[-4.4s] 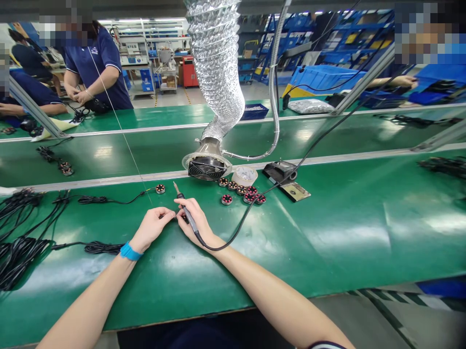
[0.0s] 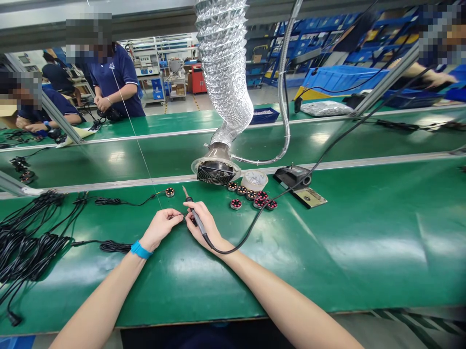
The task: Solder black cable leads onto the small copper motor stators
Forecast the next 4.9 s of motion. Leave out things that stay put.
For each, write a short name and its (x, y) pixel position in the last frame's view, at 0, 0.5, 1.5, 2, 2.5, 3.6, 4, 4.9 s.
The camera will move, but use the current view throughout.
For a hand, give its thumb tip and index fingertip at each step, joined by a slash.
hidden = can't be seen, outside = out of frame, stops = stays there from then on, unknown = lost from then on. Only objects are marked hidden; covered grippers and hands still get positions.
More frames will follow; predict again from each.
grey soldering iron: (196, 216) (197, 215) (196, 215) (197, 218) (204, 215) (205, 212) (208, 211) (205, 209)
black cable with attached copper stator: (124, 203) (124, 203) (124, 203) (124, 203) (124, 203) (117, 201) (137, 180) (159, 170)
black cable with attached copper stator: (119, 247) (119, 247) (118, 250) (120, 248) (118, 251) (133, 234) (125, 216) (158, 176)
thin silver solder wire: (137, 141) (103, 142) (112, 132) (116, 130) (137, 129) stops
right hand: (191, 217)/(184, 205) (190, 218)/(184, 206) (191, 219)/(184, 204) (191, 220)/(183, 207) (201, 213)/(194, 199) (204, 208)/(197, 195) stops

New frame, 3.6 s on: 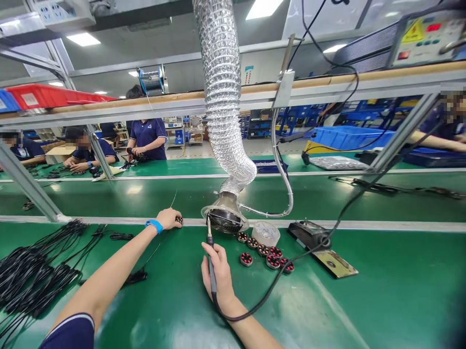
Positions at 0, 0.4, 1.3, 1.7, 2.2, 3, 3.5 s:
grey soldering iron: (211, 264) (214, 263) (211, 259) (206, 253) (214, 262) (209, 268) (208, 272)
black cable with attached copper stator: (130, 236) (151, 215) (174, 208) (160, 199) (150, 192) stops
black cable with attached copper stator: (137, 276) (133, 254) (170, 216) (156, 203) (145, 193) stops
left hand: (181, 226)/(181, 219) (194, 195)/(191, 192) (168, 220)/(162, 217) unknown
right hand: (210, 258)/(204, 243) (213, 258)/(206, 244) (210, 261)/(204, 243) (204, 252)/(199, 243) (207, 258)/(202, 244) (202, 261)/(199, 248) (201, 264)/(198, 251)

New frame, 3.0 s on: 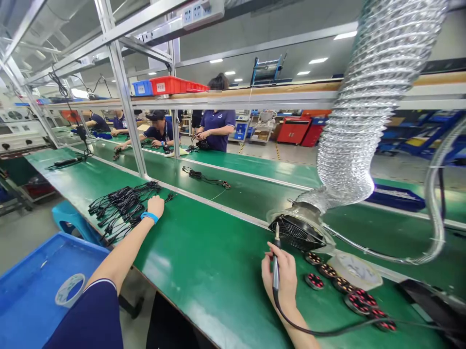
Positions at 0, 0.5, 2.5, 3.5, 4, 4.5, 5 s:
grey soldering iron: (276, 265) (274, 267) (291, 271) (392, 325) (333, 290) (324, 295) (294, 287)
bundled black cable with bare leads: hidden (144, 211) (173, 246) (196, 248) stops
small red and copper stator: (315, 281) (315, 281) (315, 281) (315, 281) (315, 277) (304, 285) (276, 283)
thin silver solder wire: (217, 196) (217, 196) (217, 196) (210, 191) (222, 165) (214, 166) (224, 171)
left hand: (161, 202)/(162, 205) (163, 200)/(164, 202) (202, 254)/(204, 253) (216, 201)/(211, 207) (242, 253)/(233, 259) (242, 259)/(235, 266) (255, 253)/(253, 261)
right hand: (269, 255)/(268, 243) (266, 257)/(266, 245) (275, 259)/(277, 245) (389, 303)/(377, 287) (323, 280)/(344, 268) (308, 293)/(320, 273) (281, 289)/(285, 267)

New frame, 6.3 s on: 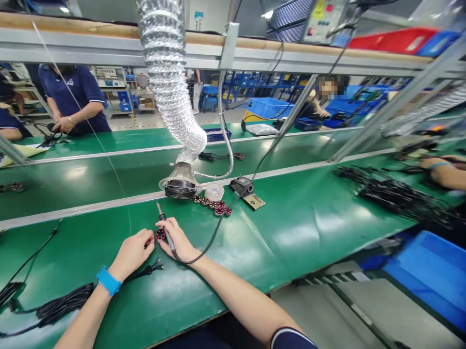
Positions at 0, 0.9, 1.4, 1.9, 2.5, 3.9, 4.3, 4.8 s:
thin silver solder wire: (108, 157) hidden hidden hidden (99, 161) (101, 160) (102, 158) (91, 166)
left hand: (151, 240)/(151, 245) (154, 230)/(153, 235) unknown
right hand: (161, 242)/(156, 225) (158, 244)/(155, 226) (156, 245)/(154, 223) (157, 243)/(156, 224) (161, 241)/(156, 226) (159, 241)/(155, 227) (154, 238)/(155, 224) (145, 245)/(146, 227)

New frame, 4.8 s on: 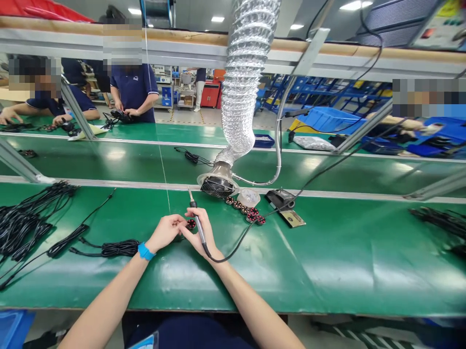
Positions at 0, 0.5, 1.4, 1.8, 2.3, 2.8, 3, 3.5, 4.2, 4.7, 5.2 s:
grey soldering iron: (198, 222) (201, 220) (212, 221) (217, 221) (216, 221) (218, 220) (218, 220) (200, 219) (198, 220) (203, 220) (217, 226)
thin silver solder wire: (159, 147) (170, 147) (160, 149) (162, 150) (162, 152) (163, 153) stops

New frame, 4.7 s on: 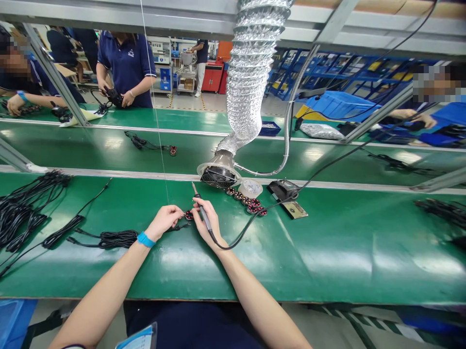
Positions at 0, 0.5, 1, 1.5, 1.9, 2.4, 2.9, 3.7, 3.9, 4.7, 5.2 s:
grey soldering iron: (202, 212) (217, 218) (217, 219) (220, 217) (220, 217) (209, 214) (192, 214) (194, 217) (196, 216) (201, 217) (210, 215)
thin silver solder wire: (160, 141) (160, 144) (162, 146) (162, 147) (162, 148) (163, 148) (156, 146) (157, 125) (162, 130) (163, 135) (163, 137)
right hand: (196, 209)/(193, 200) (208, 211)/(200, 216) (206, 211)/(198, 216) (210, 209)/(201, 214) (210, 210)/(201, 214) (201, 208)/(196, 206) (187, 215)/(182, 203) (189, 217)/(186, 203) (191, 217)/(187, 203) (193, 217)/(192, 203) (201, 209)/(200, 201)

